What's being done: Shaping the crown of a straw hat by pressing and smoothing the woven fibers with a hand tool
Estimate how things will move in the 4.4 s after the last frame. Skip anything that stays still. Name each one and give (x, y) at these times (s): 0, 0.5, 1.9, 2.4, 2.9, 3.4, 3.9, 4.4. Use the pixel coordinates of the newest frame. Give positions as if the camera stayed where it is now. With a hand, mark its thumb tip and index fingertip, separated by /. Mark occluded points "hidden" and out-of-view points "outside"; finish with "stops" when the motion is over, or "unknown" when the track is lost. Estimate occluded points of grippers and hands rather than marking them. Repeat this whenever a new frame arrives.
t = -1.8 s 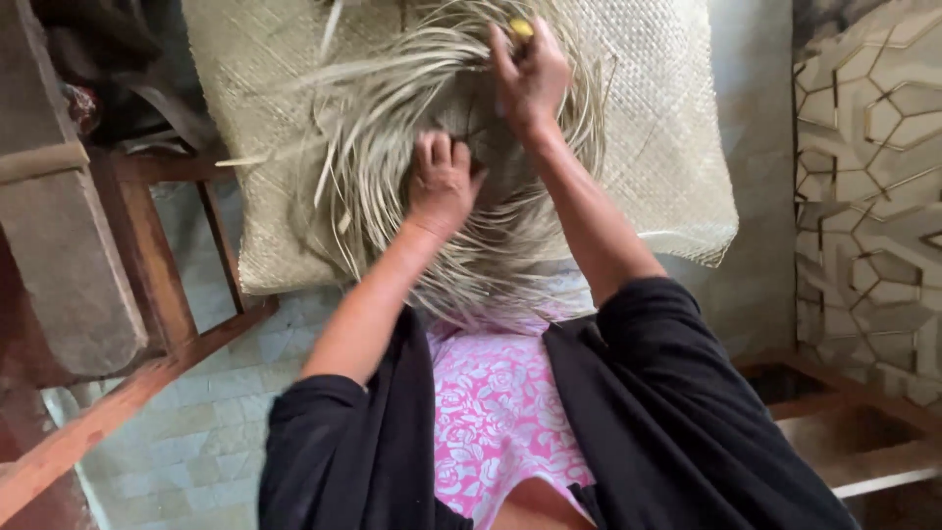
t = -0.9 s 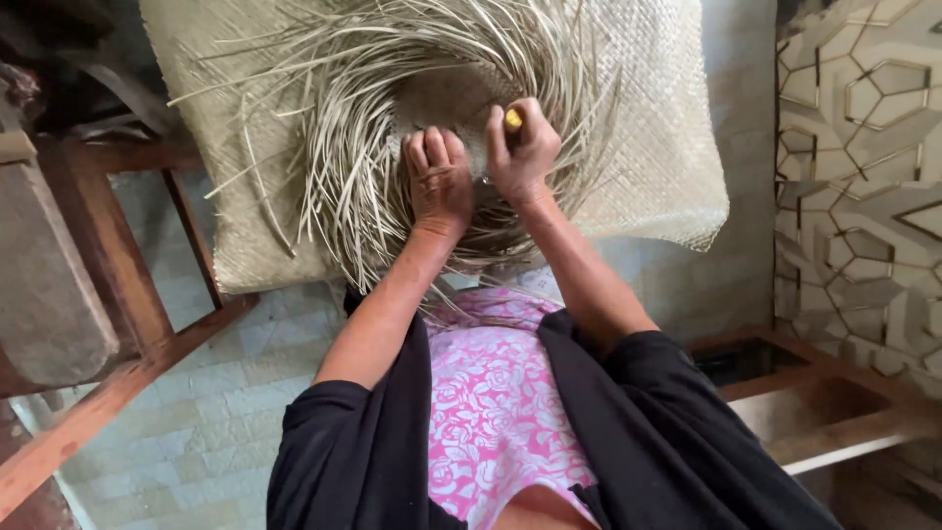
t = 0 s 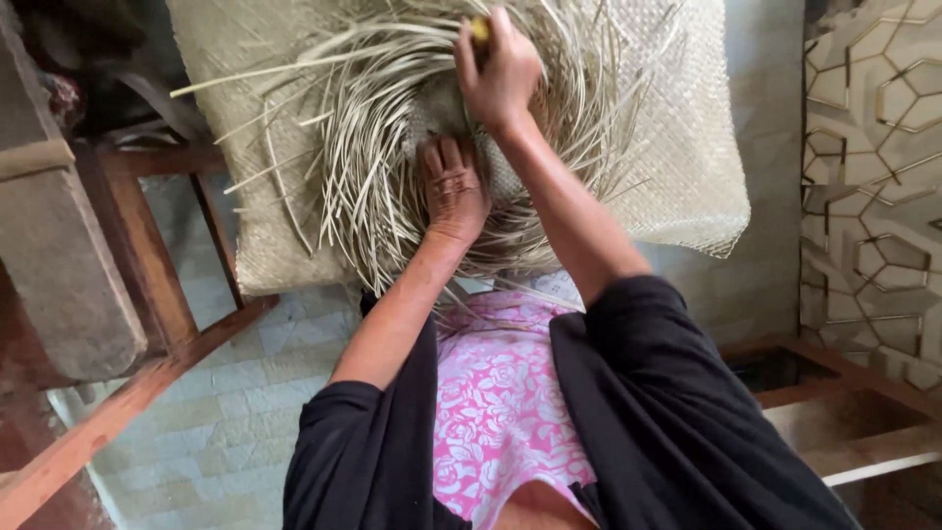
unfinished woven straw hat: (468, 135) (473, 122) hidden (394, 74) (487, 127) (489, 130) (472, 142) (466, 127)
small clear bottle with gold cap: (477, 65) (510, 47) (553, 177) (511, 194) (577, 153) (541, 155) (533, 172) (526, 162)
right hand: (469, 33)/(477, 33) (509, 2)/(519, 8) (550, 129)/(535, 124) (491, 159)/(497, 133) (549, 130)/(540, 96) (530, 167)/(530, 147) (529, 173)/(520, 129) (516, 171)/(518, 134)

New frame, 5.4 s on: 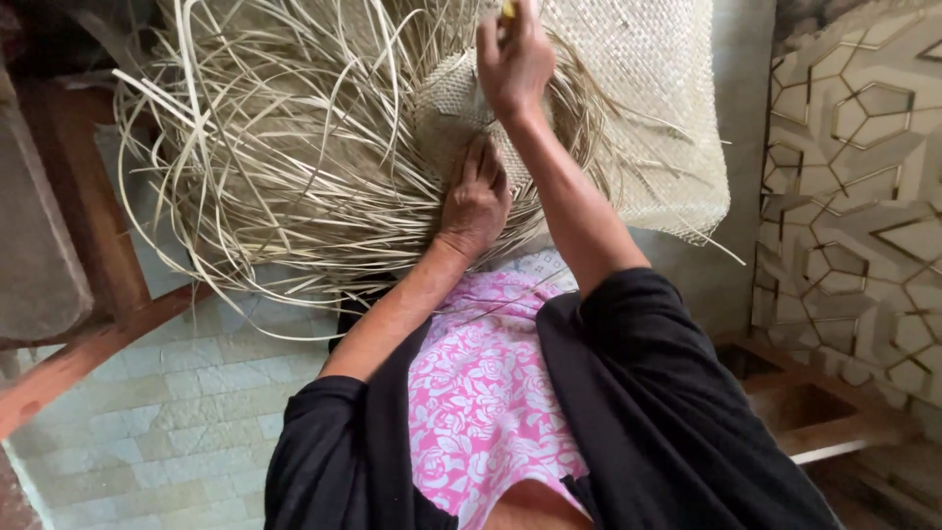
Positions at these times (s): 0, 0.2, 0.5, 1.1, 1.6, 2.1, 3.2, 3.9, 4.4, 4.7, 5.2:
small clear bottle with gold cap: (496, 62) (496, 53) (503, 81) (475, 36) (481, 31) (480, 27) (508, 30) (506, 87) (492, 70) (476, 33) (506, 46)
right hand: (495, 25)/(502, 33) outside/(499, 23) (502, 32)/(505, 34) outside outside outside outside (502, 42)/(504, 46) (491, 22)/(494, 32) outside outside/(516, 3)

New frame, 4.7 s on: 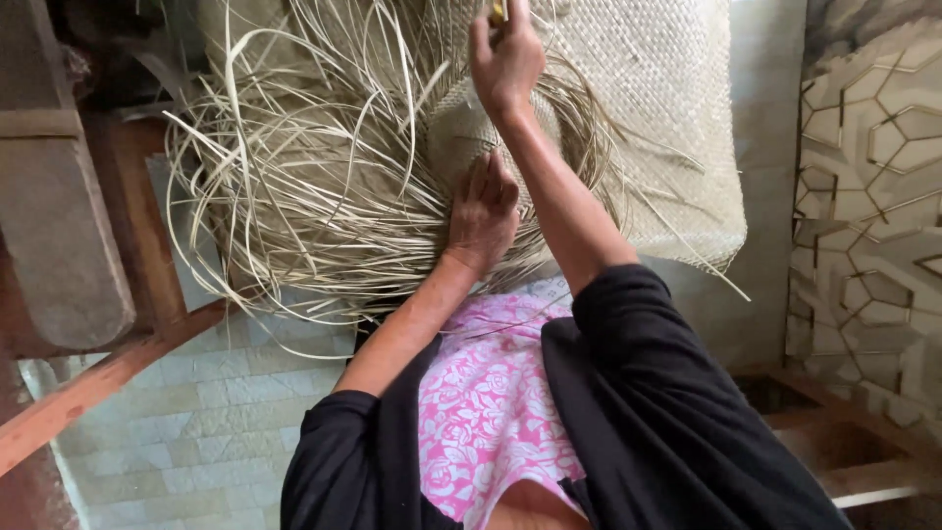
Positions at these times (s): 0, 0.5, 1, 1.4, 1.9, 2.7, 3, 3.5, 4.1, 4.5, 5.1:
unfinished woven straw hat: (489, 135) (481, 139) (492, 148) (489, 148) (493, 140) (501, 149) (501, 148) (505, 158) (507, 161) (506, 152) (508, 149)
small clear bottle with gold cap: (486, 59) (514, 70) (540, 91) (520, 119) (521, 103) (509, 62) (518, 96) (503, 88) (509, 69) (527, 105) (523, 57)
left hand: (510, 201)/(507, 168) (505, 191)/(503, 172) (471, 183)/(458, 154) (499, 194)/(501, 162) (506, 197)/(512, 164) (510, 208)/(518, 185) (512, 203)/(519, 189) (514, 207)/(530, 176) (519, 203)/(527, 173) (513, 207)/(524, 187) (512, 201)/(519, 187)
right hand: (488, 18)/(491, 24) (515, 27)/(523, 30) (541, 56)/(549, 53) (526, 71)/(530, 78) (524, 59)/(529, 59) (508, 22)/(514, 29) (517, 50)/(521, 57) (497, 45)/(501, 44) (513, 26)/(517, 25) (529, 57)/(532, 60) (523, 14)/(526, 25)

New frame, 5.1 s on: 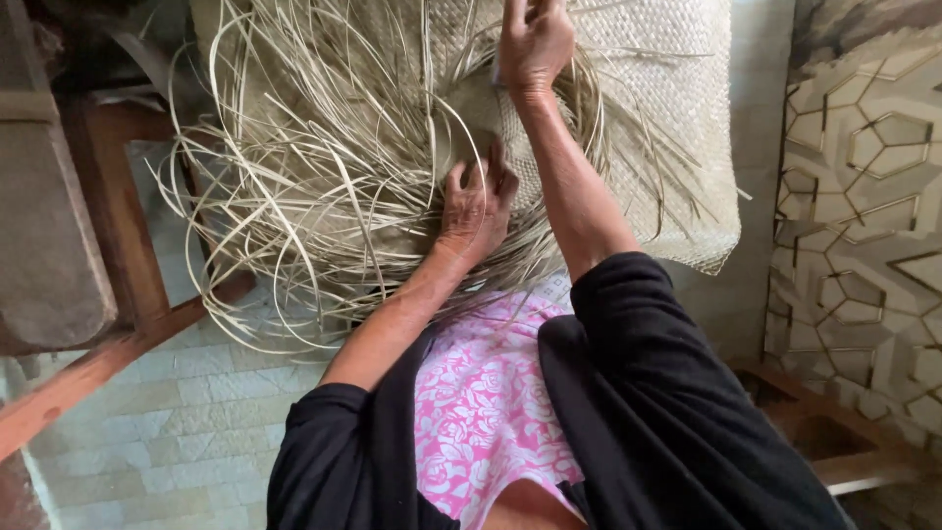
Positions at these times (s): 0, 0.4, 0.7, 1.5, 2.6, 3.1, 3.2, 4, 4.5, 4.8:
small clear bottle with gold cap: (514, 41) (500, 64) (496, 88) (508, 44) (527, 57) (543, 70) (541, 64) (517, 71) (538, 121) (519, 62)
left hand: (500, 189)/(508, 175) (502, 193)/(515, 168) (503, 191)/(519, 164) (502, 185)/(510, 172) (495, 181)/(501, 166) (462, 159)/(463, 138) (472, 175)/(469, 154) (498, 186)/(502, 183) (501, 189)/(511, 159) (502, 192)/(505, 170)
right hand: outside/(518, 8) (496, 21)/(499, 27) (494, 38)/(499, 43) outside/(515, 11) (526, 15)/(531, 17) (549, 32)/(559, 33) (547, 22)/(554, 30) (522, 22)/(529, 37) (546, 77)/(547, 81) (531, 16)/(535, 23)

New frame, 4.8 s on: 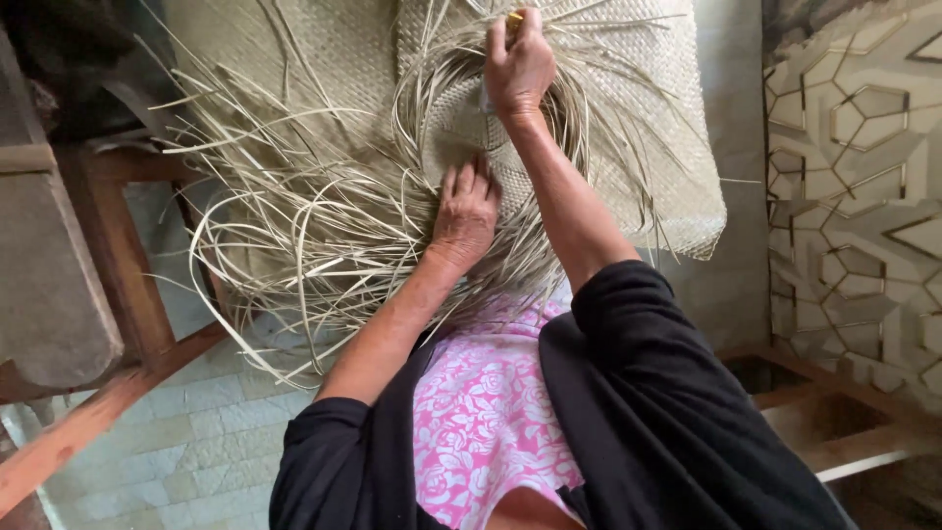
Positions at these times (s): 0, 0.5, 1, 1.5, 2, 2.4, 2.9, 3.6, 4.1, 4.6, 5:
small clear bottle with gold cap: (499, 65) (495, 55) (494, 43) (487, 49) (481, 48) (472, 48) (477, 42) (508, 93) (528, 116) (509, 63) (516, 102)
left hand: (493, 195)/(495, 173) (494, 195)/(499, 178) (494, 196)/(501, 181) (493, 196)/(503, 178) (493, 197)/(499, 177) (498, 195)/(499, 178) (496, 193)/(504, 177) (495, 189)/(499, 175) (469, 146)/(474, 152) (479, 196)/(474, 185) (497, 185)/(500, 150)
right hand: (506, 17)/(511, 24) (499, 10)/(504, 16) outside/(501, 3) (489, 2)/(494, 6) (479, 3)/(486, 9) outside/(476, 10) outside/(486, 7) (509, 43)/(513, 53) (530, 68)/(539, 74) (506, 17)/(514, 33) (525, 54)/(527, 60)

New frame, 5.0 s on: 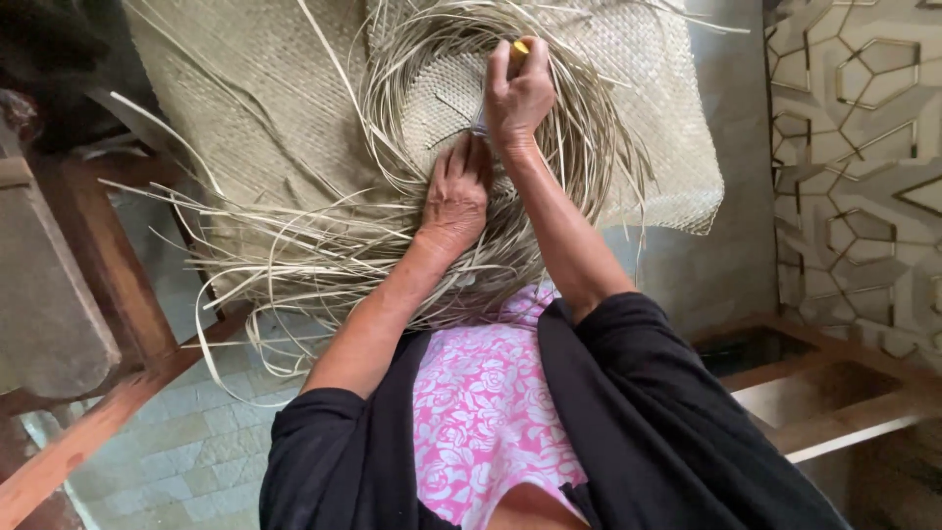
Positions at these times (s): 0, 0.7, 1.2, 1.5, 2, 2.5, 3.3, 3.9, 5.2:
small clear bottle with gold cap: (500, 90) (497, 42) (498, 29) (496, 78) (477, 56) (471, 40) (500, 48) (497, 86) (502, 45)
left hand: (485, 177)/(486, 141) (492, 181)/(496, 140) (492, 184)/(498, 150) (498, 180)/(498, 153) (492, 189)/(501, 160) (494, 191)/(502, 155) (462, 194)/(444, 167) (481, 183)/(483, 152) (487, 187)/(496, 165)
right hand: (506, 39)/(510, 44) outside outside (496, 24)/(502, 31) (477, 4)/(483, 12) outside (492, 10)/(508, 2) (496, 27)/(504, 30) outside/(507, 7)

